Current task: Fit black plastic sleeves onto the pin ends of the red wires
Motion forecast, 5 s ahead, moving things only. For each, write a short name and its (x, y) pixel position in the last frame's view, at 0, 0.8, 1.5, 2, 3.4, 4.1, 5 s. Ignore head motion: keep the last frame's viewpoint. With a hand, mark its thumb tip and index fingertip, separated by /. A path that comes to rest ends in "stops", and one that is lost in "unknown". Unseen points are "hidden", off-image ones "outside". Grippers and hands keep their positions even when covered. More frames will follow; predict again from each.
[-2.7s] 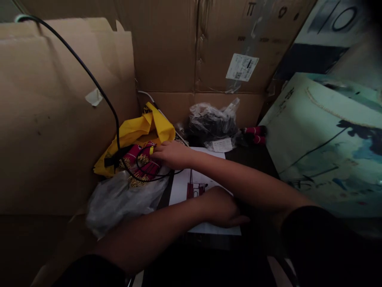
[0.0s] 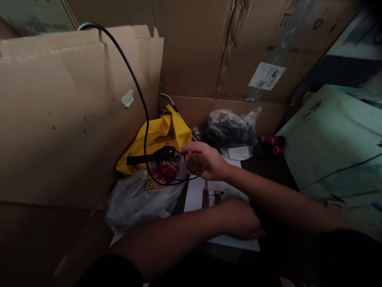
bundle of red wires with gold pins: (195, 163) (243, 174) (244, 165) (236, 185) (243, 184) stops
large clear bag of black sleeves: (232, 128) (232, 128) (232, 128) (235, 123) (228, 102) (235, 135) (233, 131)
small labelled clear bag of black sleeves: (241, 151) (241, 151) (241, 151) (241, 151) (256, 130) (274, 149) (259, 154)
left hand: (269, 236)/(260, 227) (178, 177)/(183, 167) (247, 181)/(244, 162) (233, 149)/(234, 136) (225, 79)/(221, 87) (231, 130)/(230, 116) (257, 160)/(241, 151)
right hand: (189, 166)/(181, 151) (243, 179)/(247, 171) (245, 171)/(249, 164) (236, 196)/(235, 178) (284, 115)/(273, 120) (256, 164)/(256, 156) (269, 165)/(260, 154)

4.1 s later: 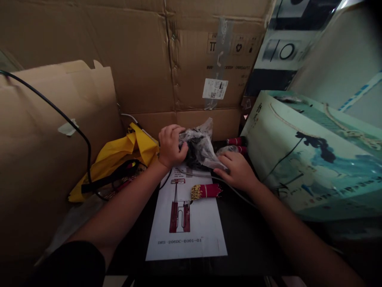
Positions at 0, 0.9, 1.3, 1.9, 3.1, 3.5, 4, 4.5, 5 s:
large clear bag of black sleeves: (196, 145) (191, 142) stops
small labelled clear bag of black sleeves: (227, 154) (221, 158) (220, 155) (218, 152) (218, 154) (217, 152) (217, 152) (216, 152) (212, 157)
left hand: (187, 143)/(185, 129) (211, 167)/(201, 160) (220, 175)/(210, 172) (206, 169)/(205, 169) (200, 172)/(208, 157) (200, 171)/(208, 155) (199, 170)/(207, 154) (204, 167)/(206, 162) (209, 204)/(205, 189)
right hand: (215, 170)/(216, 162) (231, 168)/(223, 159) (218, 162)/(221, 161) (206, 168)/(212, 159) (200, 166)/(200, 160) (204, 161)/(201, 159) (208, 155)/(209, 160) (210, 152)/(212, 158) (214, 154)/(215, 161)

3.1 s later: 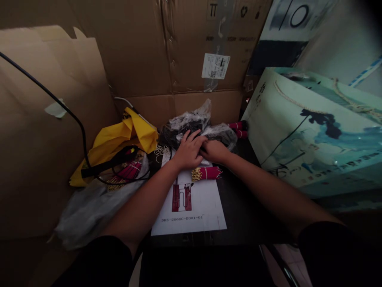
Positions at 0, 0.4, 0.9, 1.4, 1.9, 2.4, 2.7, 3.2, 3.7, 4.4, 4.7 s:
bundle of red wires with gold pins: (207, 173) (207, 173) (207, 173) (207, 173) (207, 175) (164, 155) (163, 158) stops
pile of small black sleeves: hidden hidden hidden hidden hidden (199, 167) (184, 177) (182, 181) (185, 183) (195, 180) (195, 180)
left hand: (200, 155)/(207, 140) (199, 155)/(208, 138) (198, 154)/(206, 137) (203, 151)/(205, 146) (209, 185)/(205, 172) (172, 161)/(164, 156) (170, 160)/(162, 157) (169, 159)/(162, 157) (158, 151)/(158, 146) (160, 175)/(160, 176) (162, 174)/(160, 175)
right hand: (199, 150)/(199, 145) (203, 145)/(201, 144) (207, 139)/(208, 144) (210, 136)/(211, 142) (214, 137)/(215, 145) (197, 169)/(202, 174) (183, 181)/(187, 177) (184, 190)/(189, 180) (188, 179)/(183, 175) (214, 160)/(212, 161) (214, 163)/(211, 161)

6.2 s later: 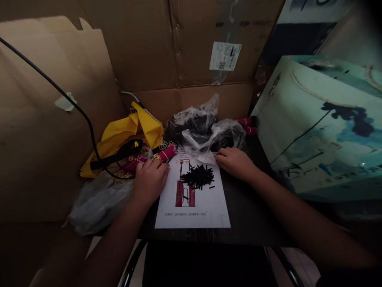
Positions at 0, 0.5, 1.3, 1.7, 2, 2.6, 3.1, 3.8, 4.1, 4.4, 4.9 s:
pile of small black sleeves: (199, 176) (199, 176) (198, 176) (196, 176) (198, 176) (198, 176) (198, 176) (198, 176) (196, 178) (193, 179) (188, 182)
left hand: (170, 170)/(168, 169) (182, 175)/(184, 173) (193, 191)/(187, 172) (194, 188)/(187, 170) (193, 189)/(187, 171) (189, 183)/(185, 168) (186, 180)/(184, 168) (184, 177)/(183, 171) (184, 175)/(186, 167) (188, 180)/(191, 164) (194, 187)/(192, 165)
right hand: (219, 160)/(219, 161) (219, 162)/(219, 163) (214, 184)/(215, 183) (209, 180)/(204, 169) (218, 150)/(215, 148) (198, 149)/(199, 144) (197, 152)/(201, 149) (220, 138)/(223, 145) (188, 175)/(192, 175) stops

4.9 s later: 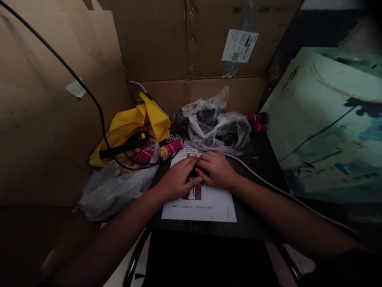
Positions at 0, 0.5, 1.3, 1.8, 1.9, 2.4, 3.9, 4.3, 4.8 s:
small labelled clear bag of black sleeves: (227, 133) (227, 133) (227, 133) (227, 133) (227, 133) (230, 133) (251, 121) stops
pile of small black sleeves: (195, 175) (200, 173) (204, 171) (206, 171) (207, 172) (205, 171) (205, 171) (205, 171) (210, 170)
white cable: (241, 162) (241, 162) (241, 162) (241, 162) (241, 162) (241, 162) (225, 142) (224, 139) (238, 152)
left hand: (202, 180)/(200, 159) (203, 193)/(199, 156) (204, 190)/(201, 152) (201, 175)/(202, 156) (200, 171)/(203, 157) (206, 145)/(205, 133) (201, 144)/(200, 143) (204, 137)/(204, 140) (214, 179)/(212, 153)
right hand: (197, 170)/(198, 167) (201, 163)/(195, 159) (213, 148)/(200, 155) (216, 162)/(208, 159) (228, 165)/(221, 160) (243, 154)/(243, 134) (230, 144)/(231, 145) (233, 142)/(235, 145) (217, 181)/(214, 151)

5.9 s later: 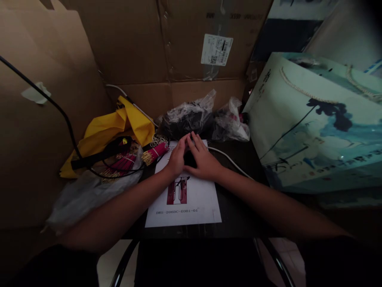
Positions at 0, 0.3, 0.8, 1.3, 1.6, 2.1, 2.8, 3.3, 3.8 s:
bundle of red wires with gold pins: (155, 152) (155, 152) (155, 152) (155, 152) (155, 152) (155, 152) (154, 152) (154, 149) (177, 166)
white cable: (223, 152) (223, 152) (223, 152) (223, 152) (223, 152) (223, 152) (216, 151) (201, 149) hidden
left hand: (181, 139)/(190, 133) (174, 137)/(187, 134) (182, 148)/(186, 141) (173, 183)/(174, 186) (183, 174)/(183, 175) (186, 169)/(183, 168) (165, 155)/(161, 145) (163, 153)/(160, 142) (183, 166)/(186, 150)
right hand: (183, 166)/(186, 137) (212, 158)/(207, 152) (238, 161)/(234, 161) (236, 159)/(237, 162) (235, 162)/(235, 164) (232, 167)/(231, 165) (223, 162)/(221, 163) (210, 157)/(206, 157) (204, 169)/(201, 149)

